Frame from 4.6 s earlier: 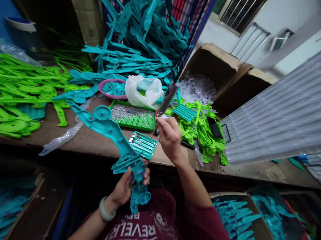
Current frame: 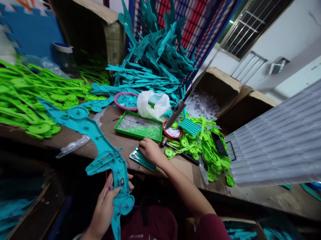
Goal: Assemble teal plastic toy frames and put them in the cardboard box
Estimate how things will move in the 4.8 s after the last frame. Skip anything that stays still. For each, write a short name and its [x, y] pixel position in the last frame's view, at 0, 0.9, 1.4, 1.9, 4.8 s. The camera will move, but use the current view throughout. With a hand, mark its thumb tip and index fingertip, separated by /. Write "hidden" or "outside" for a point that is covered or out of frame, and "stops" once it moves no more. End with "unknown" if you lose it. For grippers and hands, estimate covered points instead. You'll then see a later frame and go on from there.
teal plastic toy frame: [105, 152] [115, 142] [125, 145] [126, 143] outside
thin red wire with LED: [107, 179] [116, 166] [124, 167] hidden hidden
left hand: [122, 181]/[127, 173] [125, 175]/[124, 161] [130, 175]/[130, 161] [126, 166]/[131, 159] unknown
right hand: [140, 146]/[140, 147] [131, 173]/[128, 170] [135, 174]/[133, 175] [130, 186]/[126, 183] outside

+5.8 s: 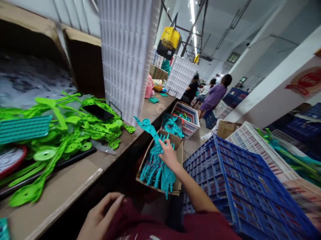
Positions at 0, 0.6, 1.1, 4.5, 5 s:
teal plastic toy frame: [160, 145] [184, 143] [179, 132] hidden hidden
thin red wire with LED: hidden hidden hidden [69, 199] [43, 230]
right hand: [161, 154]/[159, 140] [184, 143]/[179, 143] [181, 134]/[178, 129] [99, 178]/[97, 181] [93, 175]/[91, 176]

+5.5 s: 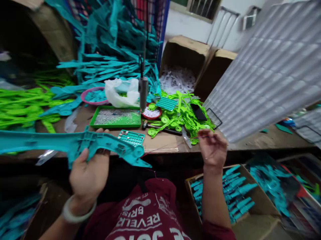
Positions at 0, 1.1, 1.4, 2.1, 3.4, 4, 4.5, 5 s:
teal plastic toy frame: [75, 142] [116, 142] [118, 142] [114, 138] [115, 143] [120, 142] [121, 140] [125, 140]
thin red wire with LED: [168, 145] hidden hidden hidden hidden hidden hidden [131, 146]
left hand: [80, 147]/[91, 137] [121, 160]/[124, 150] [119, 161]/[124, 153] [120, 147]/[118, 142] [121, 154]/[121, 148] [124, 154]/[121, 148] [126, 154]/[120, 148] [128, 153]/[123, 147]
right hand: [213, 134]/[215, 136] [140, 148]/[138, 135] [132, 151]/[131, 144] [136, 155]/[133, 158] [134, 157]/[133, 159] [135, 157]/[134, 156] [132, 154]/[129, 154] [136, 134]/[136, 135]

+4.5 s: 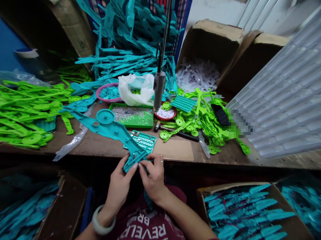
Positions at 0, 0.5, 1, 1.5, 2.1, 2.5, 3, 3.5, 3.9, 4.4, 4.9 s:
teal plastic toy frame: [132, 146] [136, 146] [137, 145] [138, 140] [111, 149] [117, 148] [114, 147] [96, 136] [94, 135] [99, 132] [90, 135]
thin red wire with LED: hidden [143, 154] [142, 154] [142, 150] [147, 169] [123, 168] [119, 166] [102, 154] [100, 153] [105, 149] [97, 154]
left hand: [136, 162]/[131, 153] [139, 162]/[134, 153] [141, 158]/[136, 151] [144, 156]/[142, 150] [119, 162]/[116, 161] [119, 167]/[127, 162] [133, 168]/[135, 166] [115, 157]/[118, 158] [116, 159]/[116, 154] [118, 161]/[121, 150] [111, 160]/[114, 157]
right hand: [143, 164]/[140, 163] [149, 142]/[149, 143] [147, 142]/[147, 144] [151, 136]/[151, 138] [190, 178]/[178, 161] [137, 135]/[136, 135] [137, 132]/[136, 132] [133, 131]/[134, 132] [115, 149]/[117, 151] [116, 157]/[114, 159] [125, 138]/[123, 139]

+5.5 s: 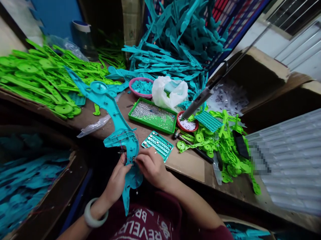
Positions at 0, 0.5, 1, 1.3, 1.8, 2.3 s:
teal plastic toy frame: [121, 129] [129, 132] [134, 135] [133, 135] [130, 137] [126, 135]
thin red wire with LED: [123, 149] [129, 154] [133, 165] [135, 173] [139, 186] [138, 182]
left hand: [131, 162]/[133, 152] [136, 167]/[139, 153] [139, 168]/[142, 161] [138, 170]/[139, 158] [136, 168]/[138, 157] [134, 167]/[136, 158]
right hand: [137, 159]/[135, 157] [141, 167]/[137, 165] [134, 164]/[132, 154] [138, 158]/[133, 155] [138, 157]/[135, 156] [136, 156]/[133, 156]

